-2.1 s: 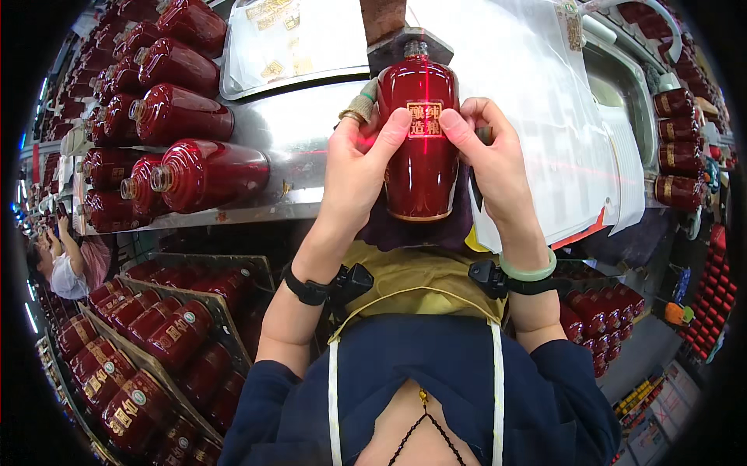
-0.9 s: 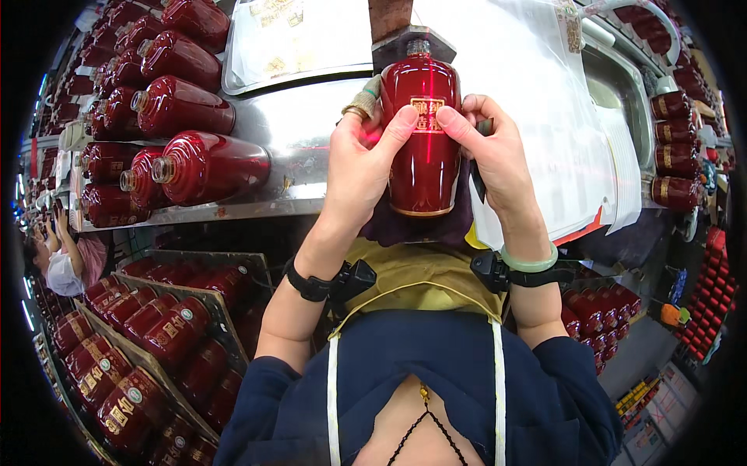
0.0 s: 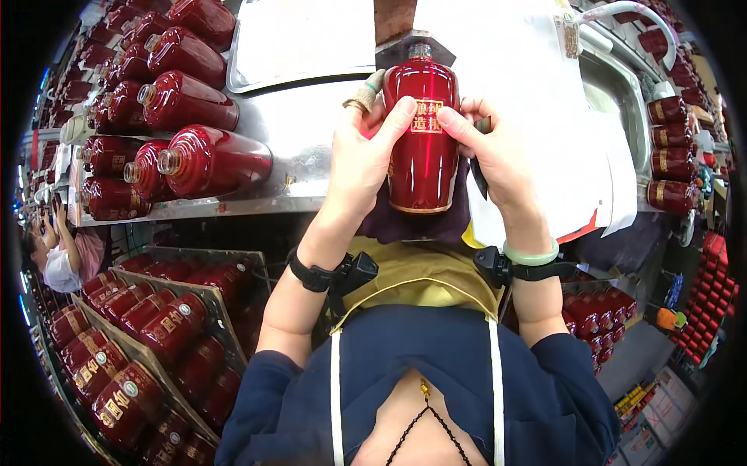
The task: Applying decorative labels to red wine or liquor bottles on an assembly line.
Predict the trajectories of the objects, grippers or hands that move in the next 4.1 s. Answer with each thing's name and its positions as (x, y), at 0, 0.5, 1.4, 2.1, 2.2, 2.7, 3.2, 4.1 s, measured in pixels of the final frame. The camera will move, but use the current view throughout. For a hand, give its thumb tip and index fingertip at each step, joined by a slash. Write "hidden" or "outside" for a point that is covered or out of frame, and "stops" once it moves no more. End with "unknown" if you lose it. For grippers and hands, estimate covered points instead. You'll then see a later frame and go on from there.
red bottle with gold square label: (421, 134) (423, 132) (421, 133) (421, 132) (418, 130) (444, 168) (596, 170) (656, 80)
small dark green squeegee: (480, 146) (478, 131) hidden hidden hidden (530, 93) hidden hidden
left hand: (410, 101)/(389, 77) (428, 117)/(388, 74) (432, 205)/(368, 120) (421, 204)/(369, 123) (410, 210)/(370, 124) (438, 150)/(430, 124) (551, 215)/(573, 97) (394, 75)/(411, 56)
right hand: (439, 113)/(448, 114) (462, 104)/(466, 97) (440, 114)/(427, 108) (436, 129)/(428, 122) (436, 196)/(422, 193) (494, 97)/(503, 82) (630, 163)/(627, 156) (667, 72)/(669, 77)

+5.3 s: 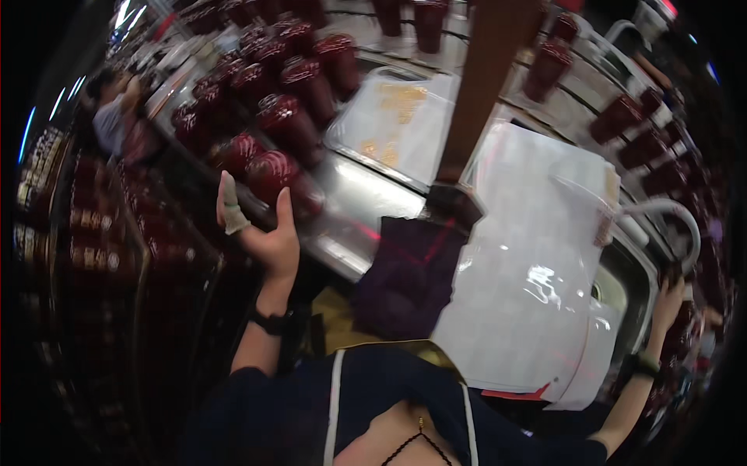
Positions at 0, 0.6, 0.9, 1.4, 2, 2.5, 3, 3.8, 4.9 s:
plain red bottle: (282, 183) (300, 182) (397, 240) (444, 270) (578, 319) (615, 363) (651, 297) (325, 153) (328, 159)
plain red bottle: hidden (297, 7) (297, 7) (297, 7) (414, 10) (439, 16) (331, 75) (255, 325) (416, 300)
small dark green squeegee: hidden (586, 310) (496, 301) hidden hidden hidden hidden hidden (462, 370)
left hand: (282, 193)/(230, 177) (335, 204)/(298, 192) (382, 282)/(365, 211) (401, 274)/(433, 204) (448, 37)/(414, 34) (462, 40)/(432, 30) (367, 98)/(342, 63) (295, 347)/(321, 252) (433, 285)/(430, 227)
right hand: (663, 271)/(673, 263) (578, 296)/(590, 271) (453, 286)/(478, 254) (498, 299)/(509, 294) (633, 355)/(626, 351) (642, 398)/(637, 396) (676, 315)/(677, 318) (331, 148)/(340, 137) (449, 364)/(458, 357)

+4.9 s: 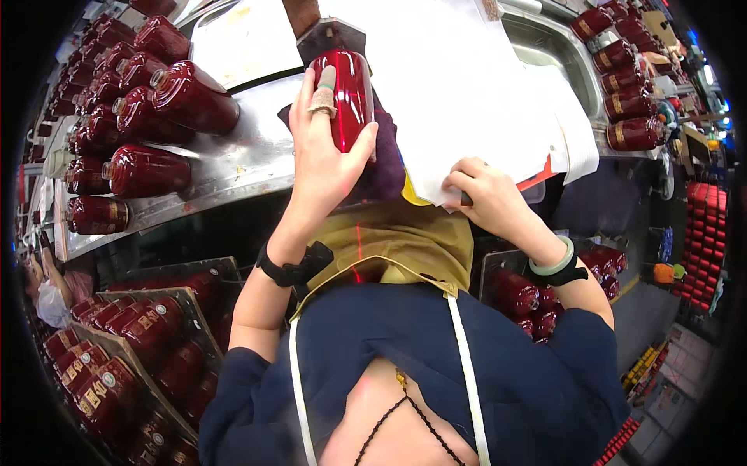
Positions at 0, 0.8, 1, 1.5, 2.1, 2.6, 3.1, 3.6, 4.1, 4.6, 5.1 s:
plain red bottle: (345, 99) (332, 105) (333, 92) (349, 101) (348, 99) (346, 91) (339, 76) (338, 68) (340, 69) (343, 79) (333, 82)
white translucent cover sheet: (467, 82) (451, 75) (448, 77) (463, 93) (462, 91) (470, 82) (417, 17) outside outside (523, 44) (645, 221)
small dark green squeegee: (466, 197) hidden hidden hidden (455, 206) hidden hidden hidden outside hidden hidden
left hand: (371, 130)/(327, 80) (375, 137)/(305, 91) (373, 122)/(313, 77) (371, 121)/(310, 75) (371, 124)/(305, 76) (371, 121)/(304, 73) (367, 129)/(305, 79) (369, 130)/(306, 78) (368, 129)/(313, 79) (367, 127)/(317, 84) (368, 125)/(315, 75)
right hand: (449, 202)/(451, 187) (453, 205)/(454, 189) (454, 206)/(457, 193) (451, 205)/(457, 195) (453, 205)/(451, 196) (457, 176)/(463, 169) (446, 46)/(450, 20) outside outside (613, 58)/(612, 59) (667, 257)/(677, 250)

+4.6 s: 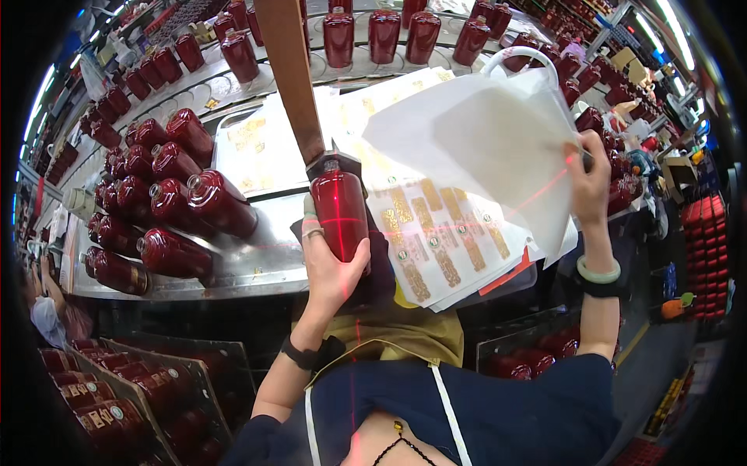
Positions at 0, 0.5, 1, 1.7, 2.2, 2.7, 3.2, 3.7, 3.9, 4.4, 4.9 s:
white translucent cover sheet: (490, 151) (629, 274) (551, 279) hidden hidden hidden hidden hidden hidden hidden hidden
small dark green squeegee: hidden hidden hidden hidden hidden hidden hidden (499, 237) (461, 246) (418, 270) (405, 275)
thin gold decal strip: hidden hidden hidden hidden hidden hidden hidden (454, 223) (415, 247) (365, 271) (357, 275)
left hand: (363, 242)/(322, 204) (363, 241)/(320, 198) (360, 239)/(324, 202) (359, 242)/(315, 194) (362, 241)/(316, 198) (357, 240)/(311, 196) (366, 257)/(321, 204) (357, 277)/(312, 226) (360, 278)/(320, 224) (346, 280)/(316, 238) (349, 283)/(316, 240)
right hand: (566, 143)/(566, 144) (657, 297)/(667, 285) (582, 267)/(586, 270) (531, 204)/(538, 207) (532, 206)/(539, 210) (533, 205)/(543, 214) (559, 221)/(560, 219) (471, 226)/(470, 231) (430, 250)/(433, 252) (382, 271)/(388, 271) (372, 276)/(378, 275)

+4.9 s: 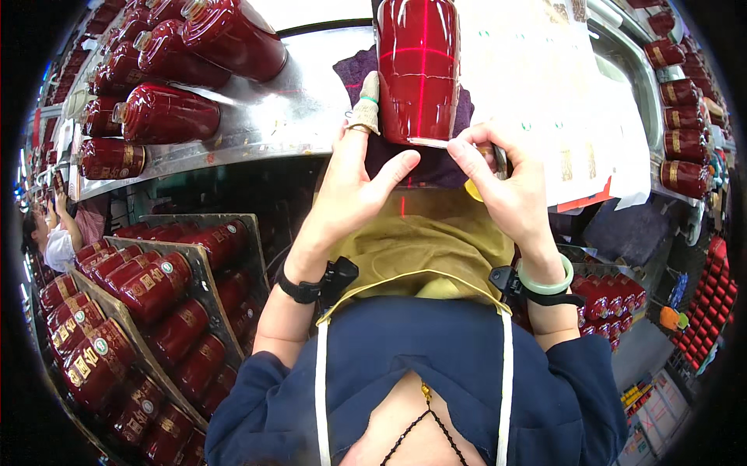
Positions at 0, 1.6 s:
small dark green squeegee: (497, 160) (482, 153)
left hand: (410, 152)/(372, 86) (405, 142)/(352, 81)

